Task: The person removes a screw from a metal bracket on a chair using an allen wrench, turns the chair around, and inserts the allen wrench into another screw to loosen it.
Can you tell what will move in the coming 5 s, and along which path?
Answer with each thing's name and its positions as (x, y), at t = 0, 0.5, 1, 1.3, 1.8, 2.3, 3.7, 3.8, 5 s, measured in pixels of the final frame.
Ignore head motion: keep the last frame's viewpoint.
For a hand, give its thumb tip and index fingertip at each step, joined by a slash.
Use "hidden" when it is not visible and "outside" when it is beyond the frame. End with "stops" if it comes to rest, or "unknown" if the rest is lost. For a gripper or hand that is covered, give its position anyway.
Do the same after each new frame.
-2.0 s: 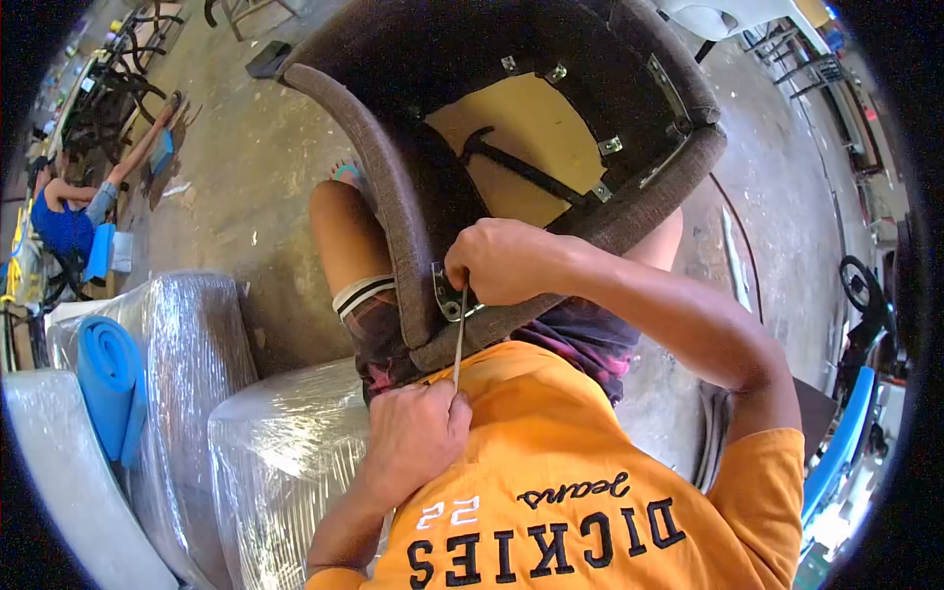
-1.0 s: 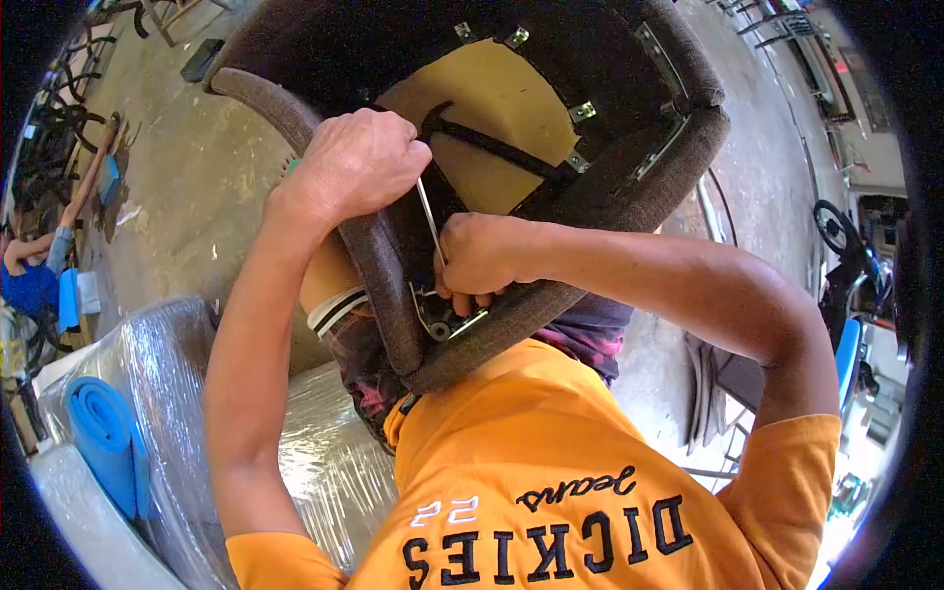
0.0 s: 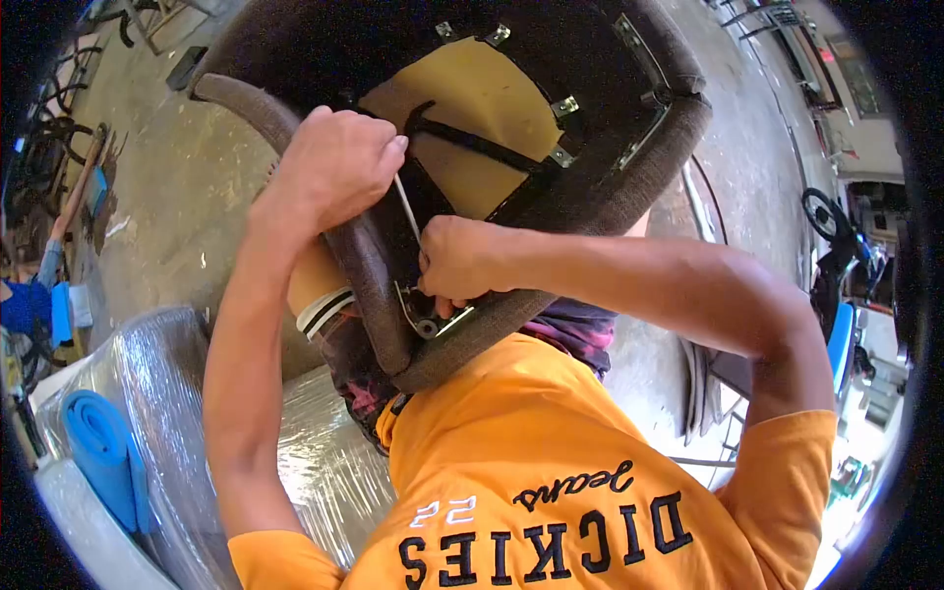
silver allen wrench: (407, 209) (437, 362) (446, 343) (290, 325) (326, 301) (330, 303) (322, 298) (320, 304) (321, 296)
left hand: (396, 146)/(370, 160) (449, 422)/(433, 437) (462, 386)/(456, 401) (317, 358)/(339, 380) (349, 333)/(365, 346) (351, 329)/(364, 337) (349, 324)/(361, 326) (347, 322)/(359, 324) (348, 319)/(356, 316)
right hand: (430, 297)/(442, 306) (447, 296)/(438, 289) (421, 293)/(432, 294) (423, 283)/(438, 270) (423, 298)/(441, 299) (420, 288)/(443, 295) (430, 291)/(439, 273) (436, 310)/(457, 304) (439, 293)/(436, 278)

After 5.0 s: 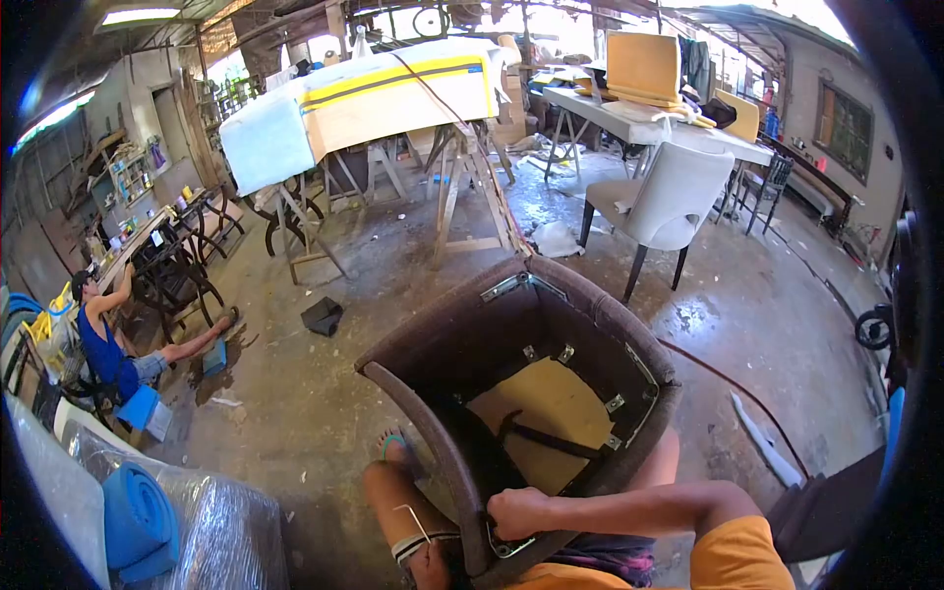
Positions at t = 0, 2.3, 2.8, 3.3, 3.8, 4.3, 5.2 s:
silver allen wrench: (419, 525) hidden (513, 495) (489, 491) (497, 489) (491, 496) (483, 489)
left hand: (435, 543)/(440, 544) (422, 482)/(418, 473) (494, 518)/(463, 536) (473, 472)/(446, 476) (490, 463)/(473, 461) (481, 467)/(472, 462) (487, 472)/(466, 466)

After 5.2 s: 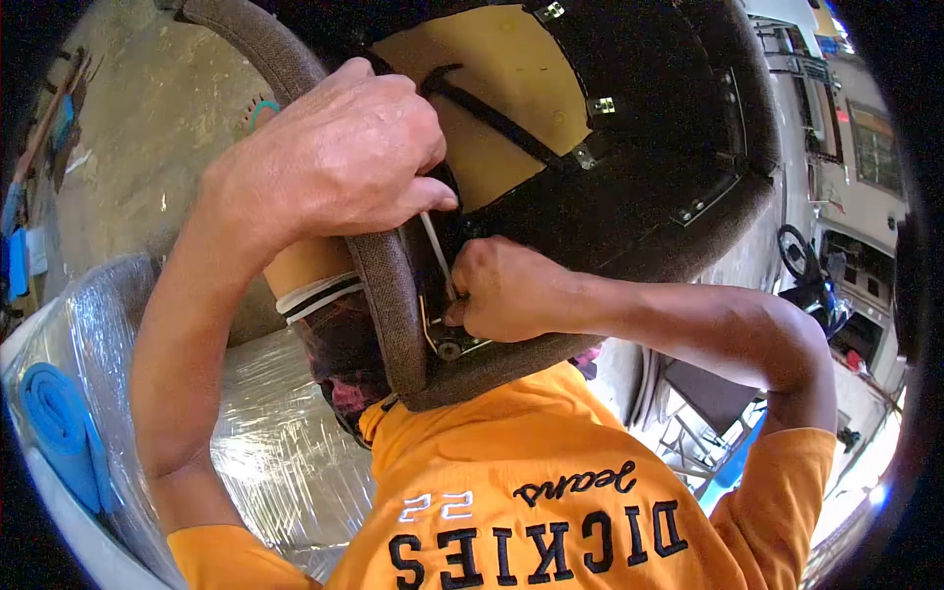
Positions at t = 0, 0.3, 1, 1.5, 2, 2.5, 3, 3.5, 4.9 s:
silver allen wrench: (435, 246) (443, 276) (441, 302) (444, 327) (448, 349) (464, 447) (463, 430) (468, 441) (469, 239)
small metal screw: (435, 322) (436, 323) (437, 328) (440, 337) (451, 343) (441, 335) (430, 317) (440, 323) hidden
left hand: (447, 204)/(395, 181) (471, 238)/(407, 213) (471, 230)/(394, 242) (437, 261)/(385, 289) (438, 308)/(396, 339) (468, 453)/(448, 481) (471, 455)/(452, 473) (481, 449)/(458, 475) (484, 184)/(416, 194)
right hand: (455, 318)/(466, 308) (460, 323)/(473, 315) (475, 323)/(484, 307) (469, 326)/(476, 320) (461, 335)/(449, 323) (490, 420)/(479, 403) (490, 424)/(476, 403) (492, 418)/(481, 402) (479, 310)/(491, 314)

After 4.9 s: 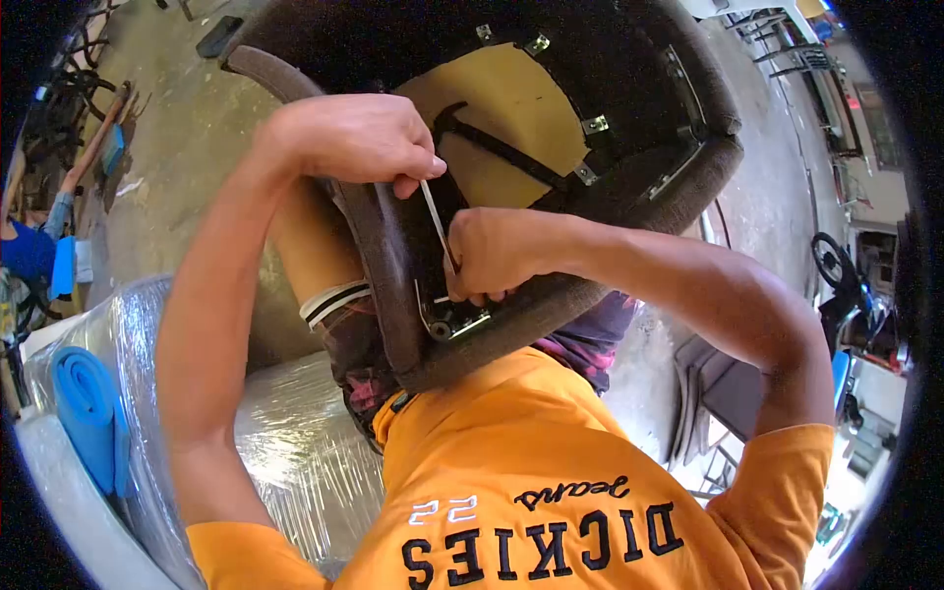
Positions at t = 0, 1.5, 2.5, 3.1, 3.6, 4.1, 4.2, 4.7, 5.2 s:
silver allen wrench: (435, 218) (423, 227) (456, 379) (398, 282) (437, 222) (440, 232) (441, 233) (427, 229) (445, 373)
left hand: (441, 173)/(393, 187) (421, 175)/(396, 179) (463, 430)/(447, 447) (356, 237)/(315, 276) (440, 166)/(408, 171) (437, 165)/(404, 172) (435, 168)/(402, 175) (422, 162)/(395, 172) (444, 402)/(419, 423)
right hand: (463, 294)/(477, 300) (442, 310)/(455, 300) (479, 298)/(454, 297) (459, 314)/(446, 303) (448, 308)/(476, 309) (450, 307)/(474, 311) (451, 311)/(472, 308) (450, 303)/(460, 296) (473, 303)/(449, 304)

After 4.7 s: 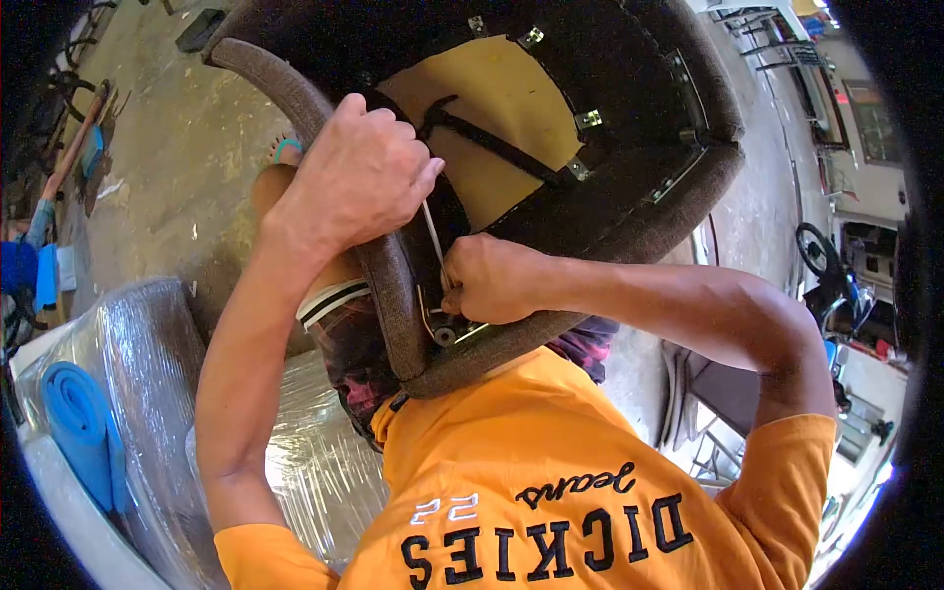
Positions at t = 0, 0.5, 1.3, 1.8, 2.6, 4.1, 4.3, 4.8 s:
silver allen wrench: (432, 233) (461, 384) (438, 253) (417, 184) (436, 231) (442, 239) (434, 238) (458, 374)
left hand: (427, 163)/(398, 174) (460, 412)/(438, 434) (422, 167)/(371, 194) (422, 97)/(379, 124) (419, 165)/(393, 165) (467, 166)/(419, 164) (449, 165)/(400, 167) (476, 398)/(431, 403)
right hand: (454, 306)/(463, 298) (481, 308)/(454, 309) (467, 292)/(461, 285) (449, 275)/(451, 285) (450, 314)/(469, 314) (457, 306)/(463, 302) (453, 306)/(461, 299) (481, 304)/(468, 301)

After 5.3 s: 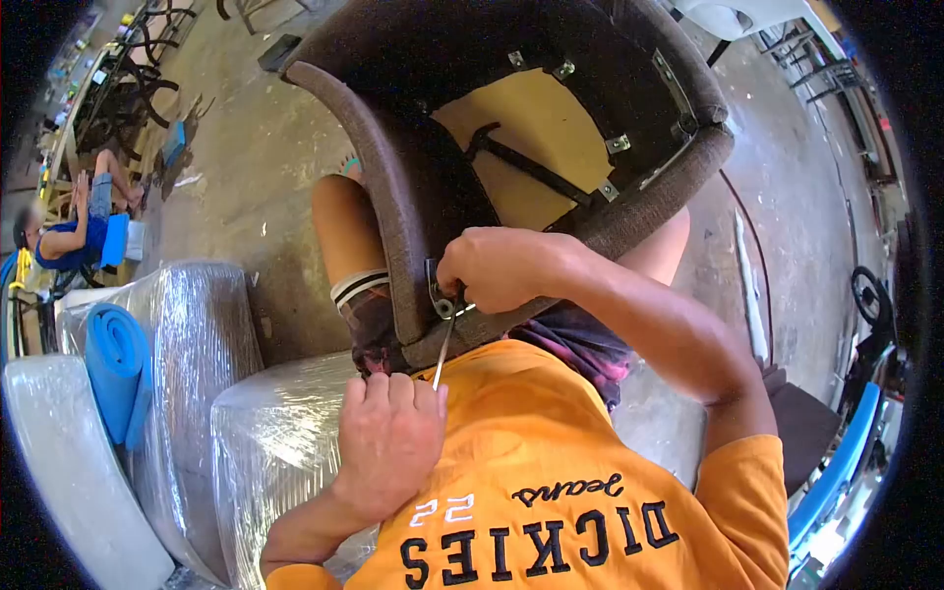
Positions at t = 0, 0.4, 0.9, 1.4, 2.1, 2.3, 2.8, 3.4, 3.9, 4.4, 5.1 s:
silver allen wrench: (444, 348) (454, 346) (445, 206) (446, 220) (459, 229) (458, 229) (454, 224) (419, 286) (444, 338) (456, 200) (450, 214)
left hand: (446, 399)/(421, 407) (452, 393)/(425, 404) (436, 151)/(409, 169) (440, 172)/(415, 175) (444, 178)/(432, 176) (442, 176)/(430, 175) (447, 170)/(431, 174) (413, 312)/(386, 322) (431, 368)/(405, 384) (462, 146)/(431, 148) (450, 161)/(427, 160)
right hand: (476, 292)/(455, 293) (482, 296)/(477, 293) (464, 262)/(475, 258) (460, 289)/(480, 290) (460, 289)/(480, 297) (462, 291)/(483, 296) (459, 290)/(472, 294) (468, 283)/(463, 285) (486, 285)/(476, 292) (468, 269)/(483, 269) (460, 289)/(478, 294)

